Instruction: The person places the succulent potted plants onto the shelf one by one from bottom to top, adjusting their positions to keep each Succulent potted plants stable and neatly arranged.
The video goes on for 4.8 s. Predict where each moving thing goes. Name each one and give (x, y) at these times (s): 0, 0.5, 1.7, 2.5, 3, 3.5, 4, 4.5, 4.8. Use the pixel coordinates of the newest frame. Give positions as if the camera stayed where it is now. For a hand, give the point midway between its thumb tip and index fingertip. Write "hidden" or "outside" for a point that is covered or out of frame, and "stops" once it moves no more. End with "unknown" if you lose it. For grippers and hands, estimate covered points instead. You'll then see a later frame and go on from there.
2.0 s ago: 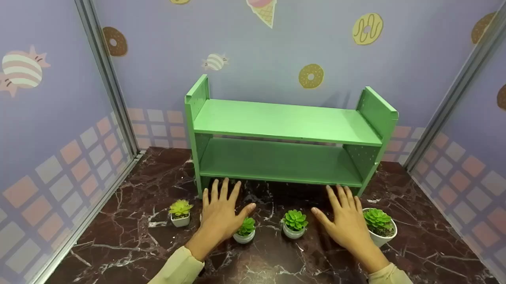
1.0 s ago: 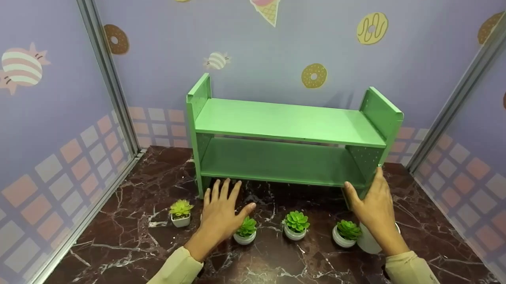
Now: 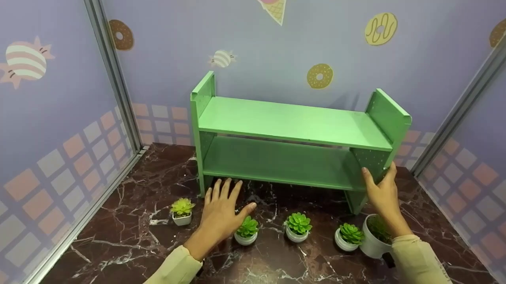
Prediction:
right hand: (376, 159) (370, 158) (368, 172) stops

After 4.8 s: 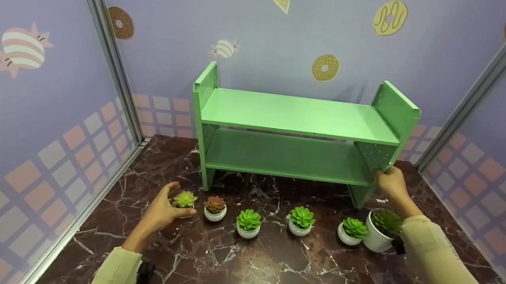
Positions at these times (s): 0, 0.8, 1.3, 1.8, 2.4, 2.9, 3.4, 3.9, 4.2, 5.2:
yellow-green succulent in square white pot: (184, 203) (184, 203) (185, 203) (186, 203) (186, 203) (185, 201) (189, 197) (195, 192) (202, 189) (220, 178)
left hand: (185, 192) (183, 196) (183, 201) (182, 203) (181, 202) (181, 200) (186, 196) (192, 191) (198, 187) (215, 175)

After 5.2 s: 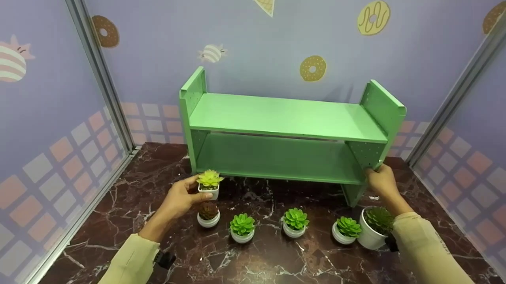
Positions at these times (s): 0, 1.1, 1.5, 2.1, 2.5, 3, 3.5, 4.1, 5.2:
yellow-green succulent in square white pot: (209, 185) (218, 170) (218, 168) (220, 164) (222, 164) (223, 161) stops
left hand: (207, 181) (215, 166) (216, 164) (219, 161) (220, 161) (221, 159) (222, 158) (219, 152) (221, 154)

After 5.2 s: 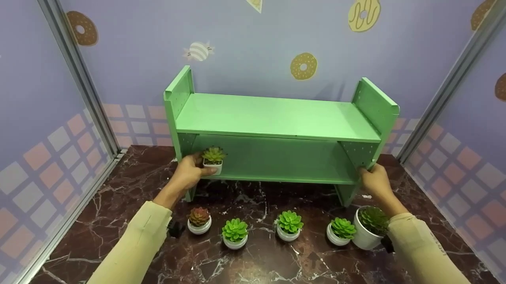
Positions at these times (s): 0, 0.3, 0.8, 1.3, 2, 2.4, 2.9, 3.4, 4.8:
left hand: (211, 157) (210, 156) (208, 158) (203, 162) (200, 169) (193, 179) (193, 191) (195, 207) (199, 219)

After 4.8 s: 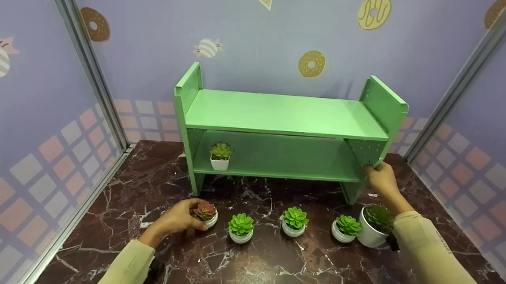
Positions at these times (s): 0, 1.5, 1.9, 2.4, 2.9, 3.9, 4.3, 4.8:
red succulent in round white pot: (206, 214) (208, 208) (210, 207) (211, 205) (214, 202) (221, 199) (225, 197) (230, 197)
left hand: (206, 213) (209, 206) (211, 205) (212, 203) (214, 199) (221, 195) (224, 194) (230, 195)

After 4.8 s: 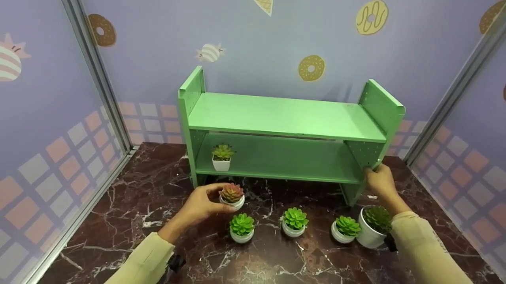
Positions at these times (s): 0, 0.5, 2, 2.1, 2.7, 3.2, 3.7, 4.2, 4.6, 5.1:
red succulent in round white pot: (232, 196) (238, 190) (253, 178) (253, 178) (259, 175) (262, 173) (267, 173) (271, 170) (271, 168) (273, 166)
left hand: (231, 194) (238, 188) (253, 177) (253, 175) (259, 173) (262, 171) (267, 170) (269, 168) (268, 164) (270, 162)

